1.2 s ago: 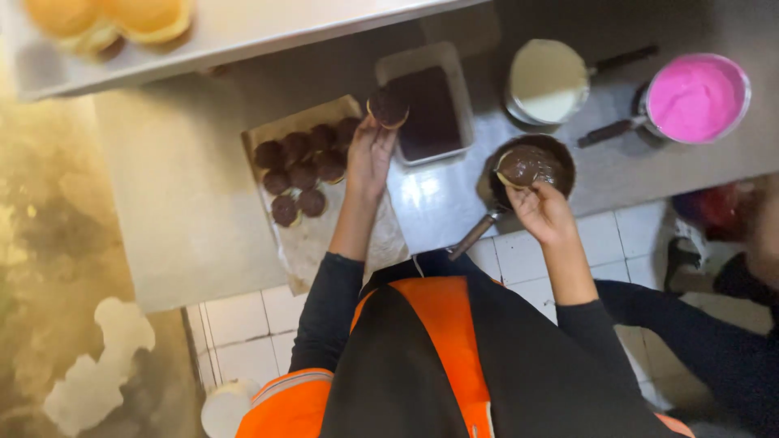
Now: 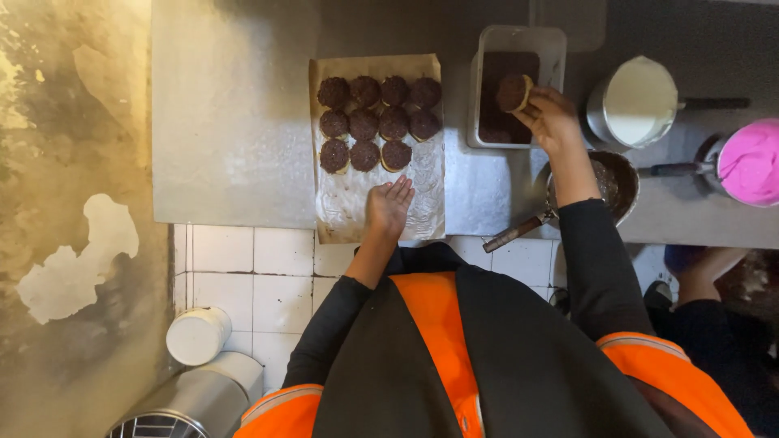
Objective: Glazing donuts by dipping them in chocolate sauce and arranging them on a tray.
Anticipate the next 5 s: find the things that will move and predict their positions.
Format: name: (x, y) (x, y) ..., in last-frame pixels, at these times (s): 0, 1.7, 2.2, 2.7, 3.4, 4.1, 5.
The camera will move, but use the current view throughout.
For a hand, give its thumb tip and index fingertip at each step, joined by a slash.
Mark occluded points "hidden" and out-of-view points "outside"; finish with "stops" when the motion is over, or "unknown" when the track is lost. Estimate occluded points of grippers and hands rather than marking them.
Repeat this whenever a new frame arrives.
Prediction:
chocolate-topped donut: (514, 94) (414, 186) stops
round filled donut: hidden hidden outside (474, 249) (497, 218) (528, 254) (601, 243)
round filled donut: hidden hidden (468, 49) (434, 253) (588, 265) (599, 236) (662, 256)
right hand: (530, 96)/(528, 88) (457, 174)/(459, 156) (473, 193)/(453, 176) (457, 256)/(445, 231) (593, 274)/(596, 255) (600, 243)/(595, 233) (675, 268)/(668, 248)

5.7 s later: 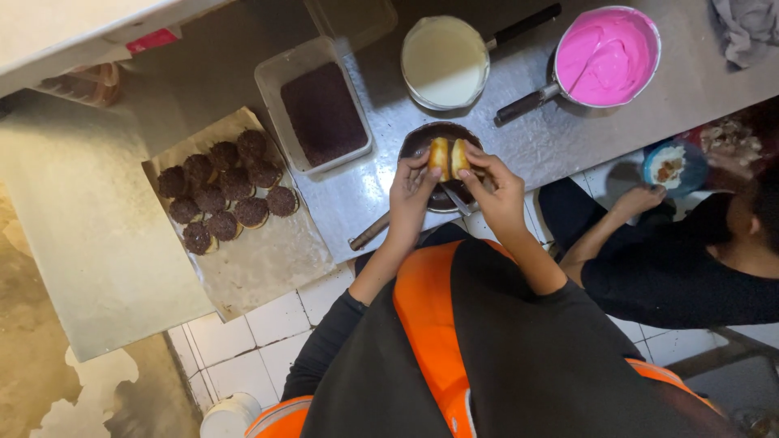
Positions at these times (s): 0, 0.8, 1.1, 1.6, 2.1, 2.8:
round filled donut: (439, 159) (429, 160) (384, 143) (346, 117) (314, 96) (204, 229)
round filled donut: (460, 159) (474, 157) (480, 154) (478, 165) (442, 149) (293, 119)
left hand: (437, 169)/(431, 160) (411, 167)/(419, 153) (368, 146)/(376, 139) (334, 112)/(331, 102) (309, 107)/(308, 104) (199, 241)/(204, 232)
right hand: (463, 174)/(465, 158) (487, 167)/(476, 150) (492, 163)/(480, 148) (494, 169)/(482, 155) (466, 150)/(454, 140) (318, 102)/(317, 101)

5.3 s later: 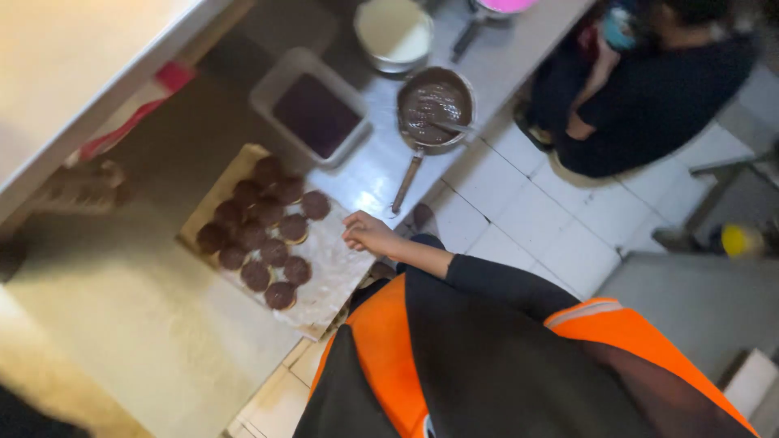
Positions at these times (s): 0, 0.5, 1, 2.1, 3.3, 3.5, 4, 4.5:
round filled donut: hidden hidden (332, 69) (542, 1) (482, 101) (447, 137) (443, 155) (439, 152)
round filled donut: hidden hidden (360, 122) (573, 42) (534, 61) (528, 52) (464, 82) (459, 97)
right hand: (349, 228)/(346, 222) (354, 215)/(351, 213) (405, 179)/(376, 132) (592, 37)/(560, 31) (555, 54)/(530, 53) (547, 39)/(522, 42) (476, 93)/(460, 74) (466, 101)/(452, 93)

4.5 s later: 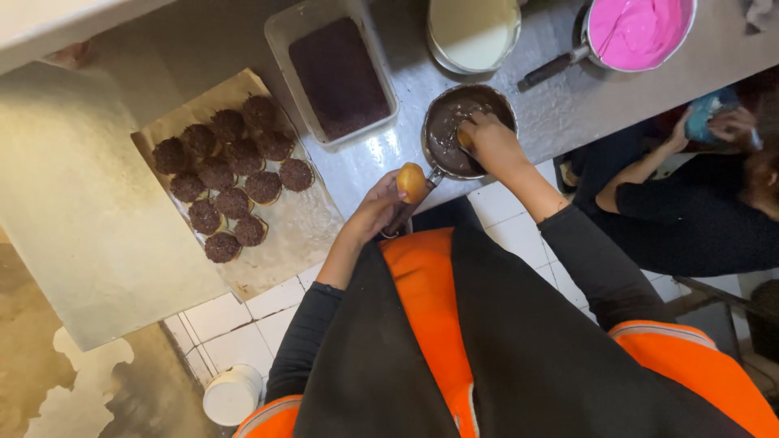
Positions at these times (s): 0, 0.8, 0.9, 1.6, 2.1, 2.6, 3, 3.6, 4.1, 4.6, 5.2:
round filled donut: (411, 183) (428, 142) (442, 137) (474, 138) (469, 138) (470, 146) (474, 143) (375, 95) (352, 86) (330, 78) (299, 215)
round filled donut: (466, 136) (488, 129) (493, 130) (493, 141) (496, 140) (500, 139) (510, 134) (526, 124) (518, 129) (498, 106) (369, 107)
left hand: (405, 194)/(412, 170) (422, 152)/(415, 124) (434, 149)/(427, 121) (469, 152)/(467, 137) (452, 146)/(452, 139) (454, 149)/(454, 142) (456, 146)/(458, 140) (368, 105)/(367, 96) (353, 77)/(351, 74) (322, 94)/(324, 80) (296, 222)/(301, 213)
right hand: (470, 145)/(462, 129) (499, 134)/(498, 112) (505, 135)/(503, 113) (490, 154)/(498, 125) (497, 150)/(501, 122) (507, 144)/(504, 120) (519, 141)/(515, 119) (533, 137)/(529, 115) (531, 140)/(525, 122) (516, 113)/(507, 97) (370, 105)/(373, 95)

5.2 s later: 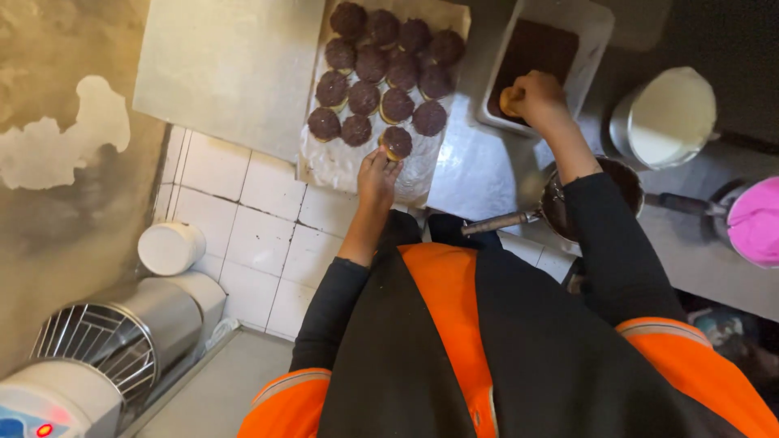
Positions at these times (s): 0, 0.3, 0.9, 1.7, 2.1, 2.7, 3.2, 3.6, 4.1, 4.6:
round filled donut: (396, 142) (388, 143) (379, 133) stops
round filled donut: (511, 101) (513, 96) (428, 153) (416, 147) (403, 138) stops
plastic tub of chocolate sprinkles: (544, 66) (544, 66) (544, 66) (544, 66) (544, 66) (544, 66) (544, 66) (544, 66) (544, 66) (502, 42)
clear plastic lid: hidden hidden (639, 14) (639, 14) (639, 14) (639, 14) outside (542, 29) (506, 38) (503, 37)
left hand: (379, 149)/(385, 146) (370, 154)/(373, 152) (364, 165)/(371, 161) (374, 174)/(382, 172) (375, 172)/(396, 166) (386, 203)/(390, 196) (381, 205)/(383, 197) (438, 103)/(433, 92) (450, 82)/(449, 59) (450, 76)/(443, 64)
right hand: (510, 101)/(519, 95) (514, 100)/(520, 94) (446, 158)/(439, 155) (446, 156)/(446, 149) (457, 156)/(453, 148) outside outside (571, 68)/(582, 59) (528, 88)/(537, 93) (527, 87)/(536, 95)

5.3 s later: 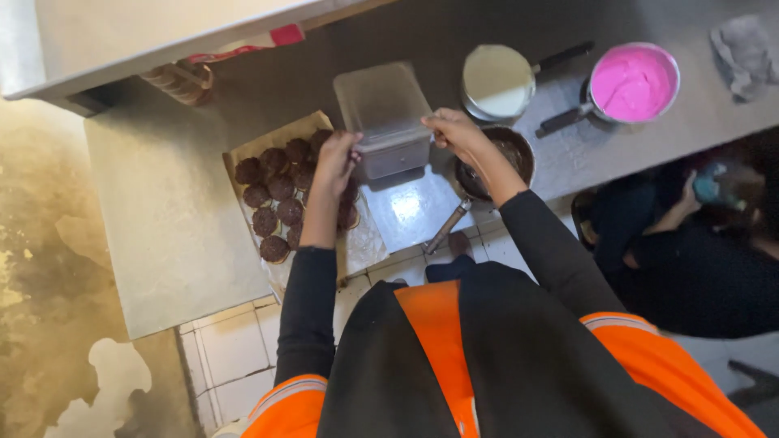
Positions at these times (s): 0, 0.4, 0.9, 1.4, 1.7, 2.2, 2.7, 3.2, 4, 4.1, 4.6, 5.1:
plastic tub of chocolate sprinkles: (386, 127) (506, 197) (637, 375) (603, 278) (591, 234) hidden hidden hidden hidden hidden hidden hidden
clear plastic lid: (383, 106) (479, 188) (611, 365) (588, 272) (582, 229) hidden hidden hidden hidden hidden hidden hidden
left hand: (360, 137)/(357, 140) (439, 253)/(423, 250) (559, 364)/(558, 340) outside outside outside (398, 318)/(393, 298) (430, 369)/(425, 351) outside/(387, 433) (391, 434)/(391, 421) (405, 417)/(408, 405) (458, 377)/(456, 369)
right hand: (424, 121)/(434, 127) (512, 269)/(487, 239) (598, 407)/(596, 391) (591, 302)/(590, 309) (590, 245)/(581, 250) (586, 227)/(563, 231) (578, 205)/(559, 209) (546, 228)/(535, 229) (541, 297)/(534, 295) (541, 301)/(535, 299) (574, 305)/(566, 304) (735, 164)/(745, 152)

